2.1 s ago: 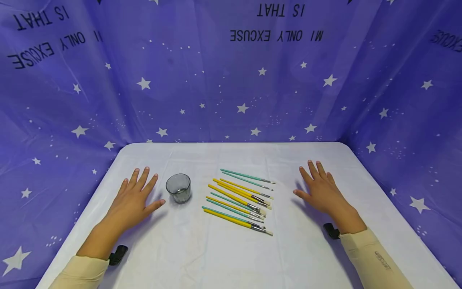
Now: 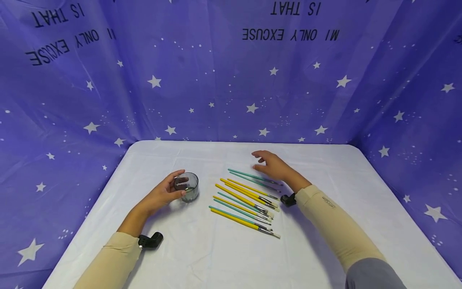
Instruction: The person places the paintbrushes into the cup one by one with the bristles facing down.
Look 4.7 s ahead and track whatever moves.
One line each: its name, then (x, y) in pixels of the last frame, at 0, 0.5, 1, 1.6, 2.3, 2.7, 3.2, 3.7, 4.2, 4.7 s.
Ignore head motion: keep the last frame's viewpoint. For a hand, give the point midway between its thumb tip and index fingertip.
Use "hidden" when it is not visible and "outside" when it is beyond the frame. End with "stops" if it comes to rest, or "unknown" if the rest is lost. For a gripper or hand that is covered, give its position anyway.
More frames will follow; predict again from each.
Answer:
teal paintbrush: (254, 177) (254, 177) (254, 177) (253, 177) (252, 176) (251, 175) (250, 171) (247, 168) (239, 167) (226, 165)
right hand: (253, 160) (242, 163) (232, 167) (231, 170) (231, 171) (232, 164) (231, 158) (230, 150) (228, 143) (225, 136)

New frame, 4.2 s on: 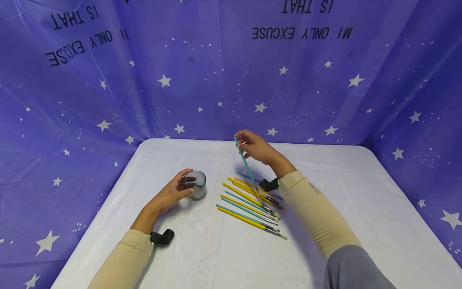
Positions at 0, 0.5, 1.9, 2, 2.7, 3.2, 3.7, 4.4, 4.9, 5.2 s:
teal paintbrush: (247, 166) (234, 165) (208, 158) (206, 161) (200, 165) stops
right hand: (236, 142) (233, 135) (218, 132) (214, 135) (204, 143) (205, 146) (225, 152) (237, 166) (240, 174) (240, 175)

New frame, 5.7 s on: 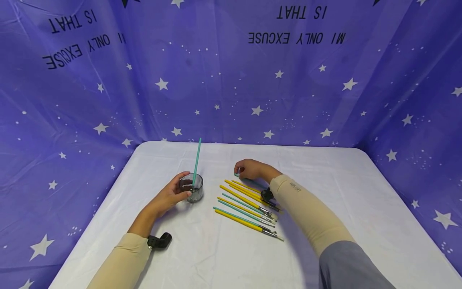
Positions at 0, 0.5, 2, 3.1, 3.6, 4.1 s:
teal paintbrush: (258, 185) (257, 182) (232, 175) (207, 156) (200, 169) (197, 169)
right hand: (238, 177) (235, 170) (226, 148) (214, 132) (204, 146) (199, 149)

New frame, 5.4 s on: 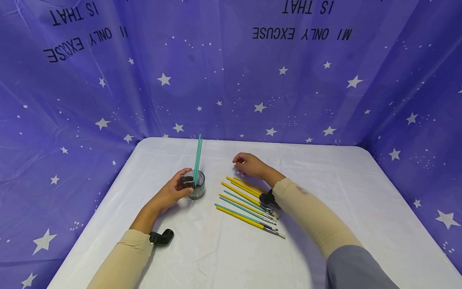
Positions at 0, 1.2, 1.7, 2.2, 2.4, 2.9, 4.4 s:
thin yellow paintbrush: (258, 189) (259, 189) (259, 189) (258, 187) (259, 185) (257, 179) (232, 173)
right hand: (234, 165) (237, 180) (237, 181) (238, 177) (238, 173) (238, 164) (232, 145)

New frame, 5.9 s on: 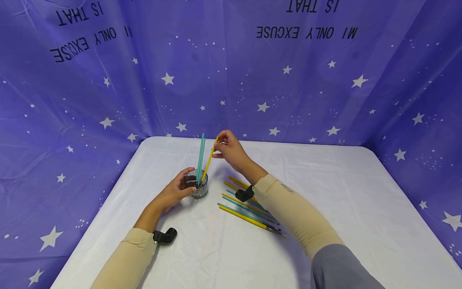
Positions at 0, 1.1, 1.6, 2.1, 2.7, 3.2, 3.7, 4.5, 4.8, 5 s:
thick yellow paintbrush: (256, 193) (256, 193) (256, 193) (256, 193) (257, 193) (257, 193) (257, 191) (254, 179) (250, 178) (247, 177)
right hand: (215, 142) (215, 152) (228, 165) (232, 176) (233, 180) (233, 180) (233, 177) (234, 158) (235, 152) (236, 148)

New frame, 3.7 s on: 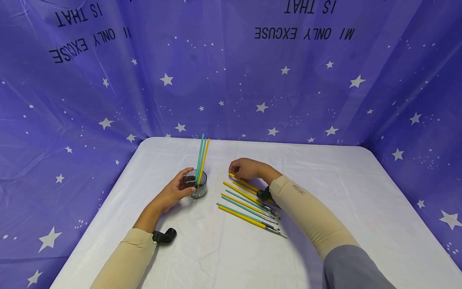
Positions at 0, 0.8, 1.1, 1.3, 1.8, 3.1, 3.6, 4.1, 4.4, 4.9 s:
thick yellow paintbrush: (256, 191) (252, 179) (249, 178) (246, 177) (238, 170) (222, 149) (211, 158) (205, 163) stops
right hand: (232, 177) (233, 158) (234, 152) (234, 148) (235, 141) (237, 123) (221, 133) (212, 138) (208, 137) (206, 139)

